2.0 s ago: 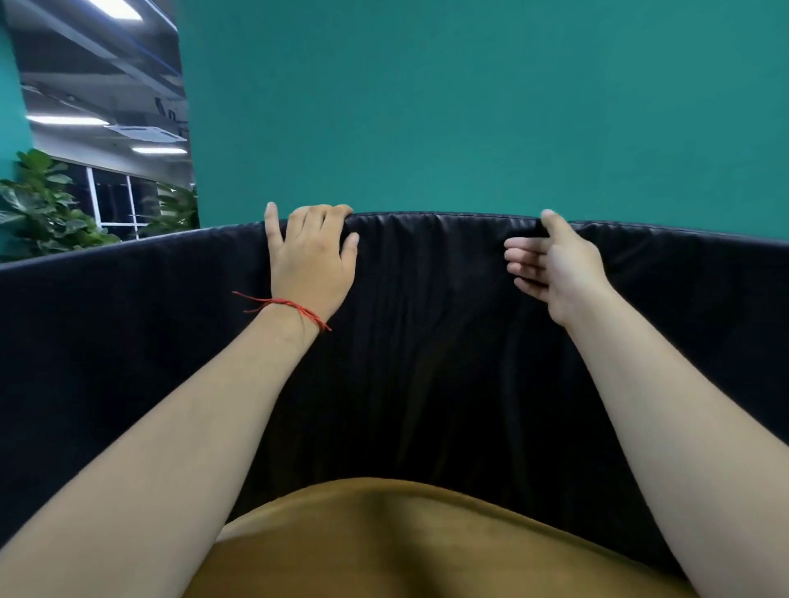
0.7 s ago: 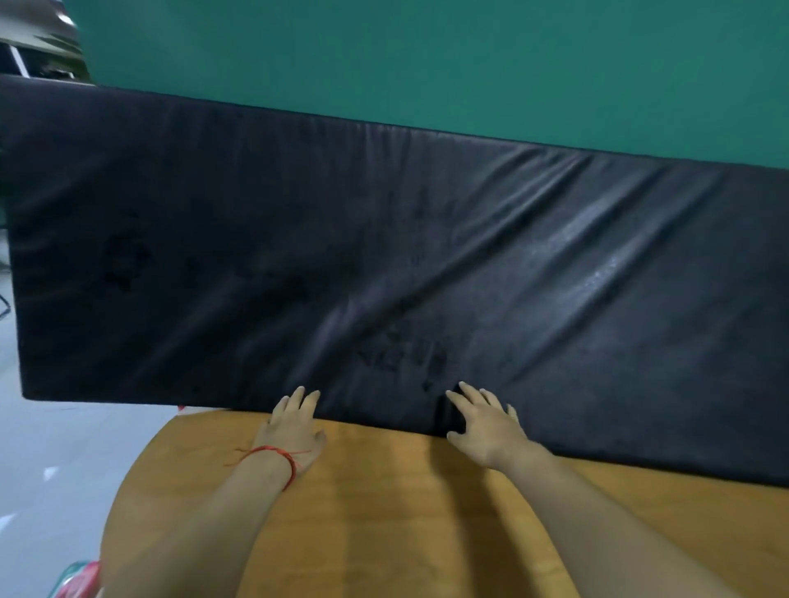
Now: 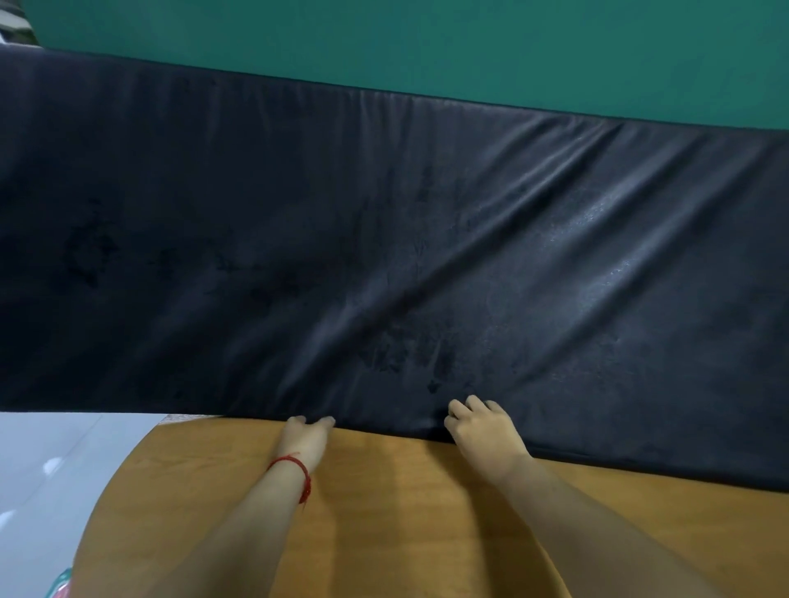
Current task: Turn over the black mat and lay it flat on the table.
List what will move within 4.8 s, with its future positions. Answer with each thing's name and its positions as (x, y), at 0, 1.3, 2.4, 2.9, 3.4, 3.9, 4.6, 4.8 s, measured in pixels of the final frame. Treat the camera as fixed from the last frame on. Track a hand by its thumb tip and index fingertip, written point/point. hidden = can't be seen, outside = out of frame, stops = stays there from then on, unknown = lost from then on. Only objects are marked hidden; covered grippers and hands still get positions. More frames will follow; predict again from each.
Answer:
black padded mat: (425, 271) (416, 267) (469, 457) (497, 465) (520, 481) (514, 489) (480, 475) (480, 475)
left hand: (333, 413)/(305, 416) (305, 402)/(303, 406) outside/(223, 596) outside outside outside/(201, 588) outside/(210, 554) outside/(211, 553)
right hand: (476, 456)/(463, 442) (450, 454)/(420, 399) outside/(471, 593) outside outside/(470, 541) outside/(465, 550) (352, 542)/(355, 490) (289, 529)/(293, 483)

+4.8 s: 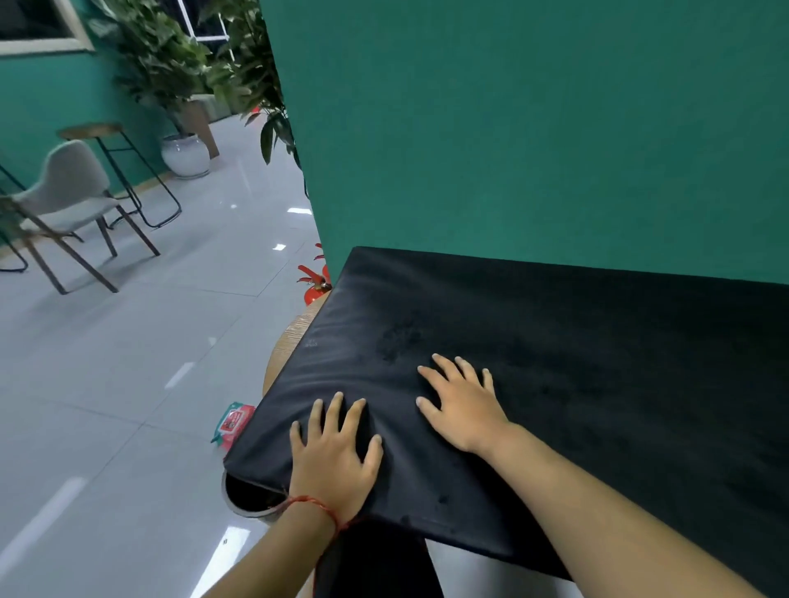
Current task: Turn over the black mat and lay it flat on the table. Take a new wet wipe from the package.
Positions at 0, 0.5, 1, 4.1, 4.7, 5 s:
pink and teal wet wipe package: (233, 424) (233, 424) (233, 424) (230, 393) (189, 338) (232, 327)
left hand: (378, 433)/(362, 396) (371, 441)/(350, 401) (193, 448)/(186, 439) (219, 398)/(223, 394) (146, 345)/(162, 340) (169, 326)/(185, 323)
right hand: (420, 395)/(422, 365) (341, 392)/(344, 375) (255, 430)/(249, 396) (256, 393)/(251, 390) (195, 334)/(219, 299) (232, 328)/(252, 312)

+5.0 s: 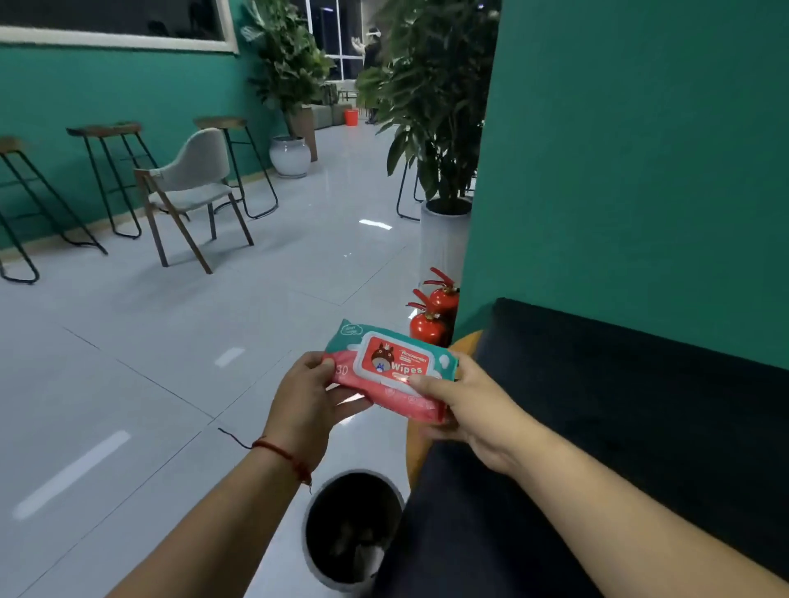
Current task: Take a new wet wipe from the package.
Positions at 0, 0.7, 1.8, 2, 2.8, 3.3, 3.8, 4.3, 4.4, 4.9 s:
pink and teal wet wipe package: (392, 371) (669, 586) (640, 588) (640, 591) outside outside outside outside outside outside
left hand: (332, 360)/(346, 357) (597, 559)/(571, 517) (608, 484)/(591, 498) (584, 500)/(594, 497) (668, 571)/(675, 550) (654, 563)/(684, 550) (633, 562)/(635, 543) (615, 594)/(597, 549) outside/(598, 551) outside/(595, 548)
right hand: (409, 381)/(424, 360) (702, 592)/(744, 507) outside/(694, 554) outside/(699, 569) outside/(702, 571) outside/(700, 574) outside/(695, 571) outside/(684, 571) (681, 594)/(668, 572) (650, 568)/(645, 577)

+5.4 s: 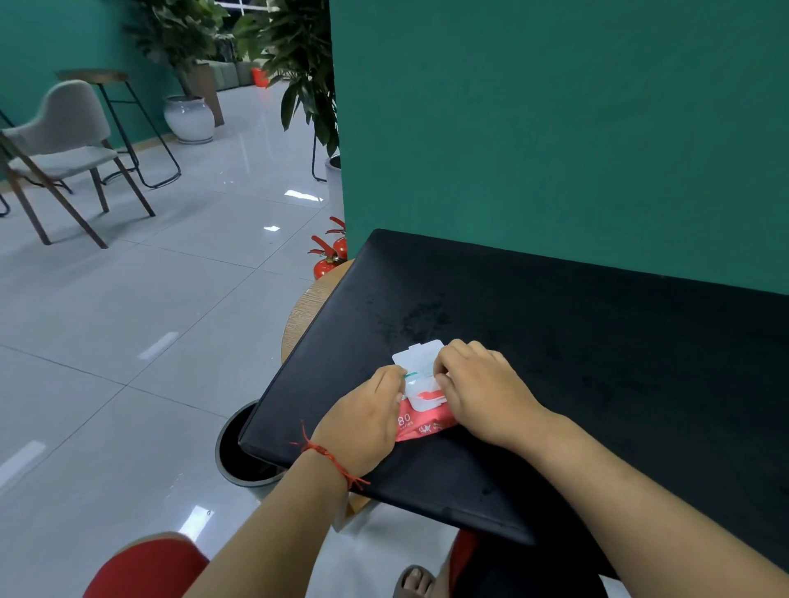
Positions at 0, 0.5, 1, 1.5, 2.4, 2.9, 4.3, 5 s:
pink and teal wet wipe package: (424, 403) (430, 403) (447, 399) (438, 396) (445, 397) (448, 386) (652, 385) (652, 385)
white wet wipe: hidden (436, 363) (469, 326) (513, 371) (531, 410) (527, 412) (486, 375) (411, 318)
left hand: (402, 397)/(405, 377) (398, 399)/(403, 396) (412, 400)/(404, 394) (410, 425)/(435, 377) (449, 347)/(454, 342) (473, 407)/(440, 356) (464, 349)/(478, 360) (370, 314)/(389, 312)
right hand: (442, 373)/(443, 377) (448, 337)/(448, 351) (503, 299)/(489, 307) (529, 369)/(500, 364) (554, 400)/(521, 392) (548, 399)/(517, 392) (501, 362)/(479, 363) (444, 305)/(430, 308)

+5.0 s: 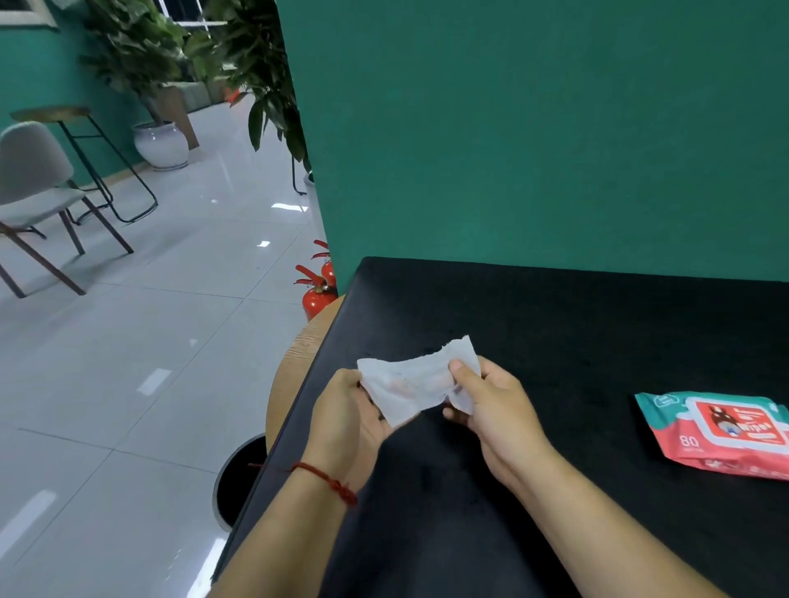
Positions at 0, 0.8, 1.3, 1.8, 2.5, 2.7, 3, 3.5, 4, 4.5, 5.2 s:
white wet wipe: (418, 382) (423, 402) (418, 425) (429, 411) (406, 430) (406, 436) (395, 434) (401, 433) (405, 428) (396, 427) (395, 432)
left hand: (367, 383)/(390, 373) (381, 411)/(375, 395) (399, 467)/(408, 428) (399, 467)/(410, 430) (399, 469)/(405, 431) (393, 464)/(396, 427) (379, 462)/(391, 446) (374, 460)/(379, 417) (371, 459)/(377, 422) (370, 460)/(370, 418) (367, 458)/(366, 428)
right hand: (457, 365)/(441, 370) (459, 362)/(456, 366) (440, 377)/(431, 382) (482, 368)/(469, 379) (414, 436)/(404, 405) (421, 446)/(411, 409) (412, 445)/(379, 407) (424, 458)/(406, 437) (448, 442)/(434, 431) (405, 458)/(412, 447) (420, 416)/(410, 432)

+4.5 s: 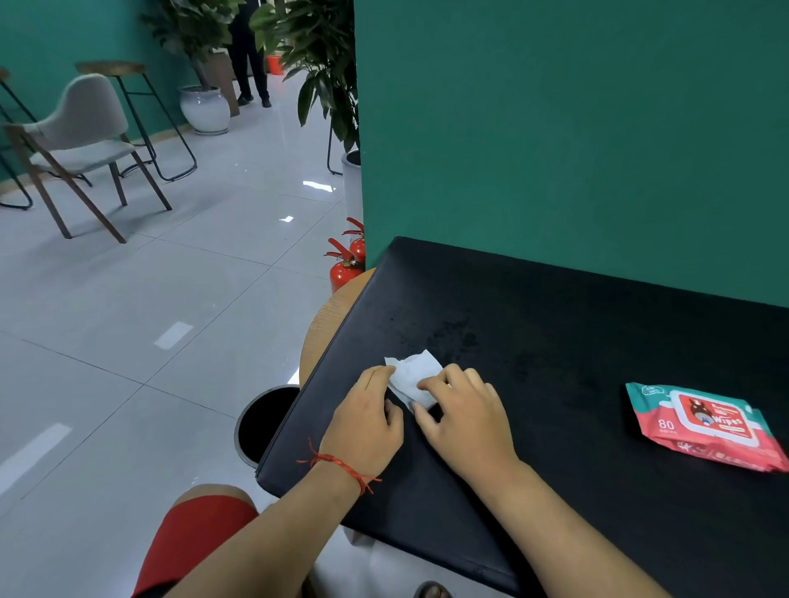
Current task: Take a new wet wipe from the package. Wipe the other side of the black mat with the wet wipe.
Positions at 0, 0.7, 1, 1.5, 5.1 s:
white wet wipe: (414, 379) (412, 383) (415, 384) (418, 335) hidden
left hand: (389, 402)/(393, 368) (387, 401)/(387, 378) (396, 406)/(407, 390) (396, 401)/(407, 377) unknown
right hand: (419, 404)/(426, 397) (436, 372)/(425, 385) (428, 364)/(429, 363) (435, 296)/(434, 305) unknown

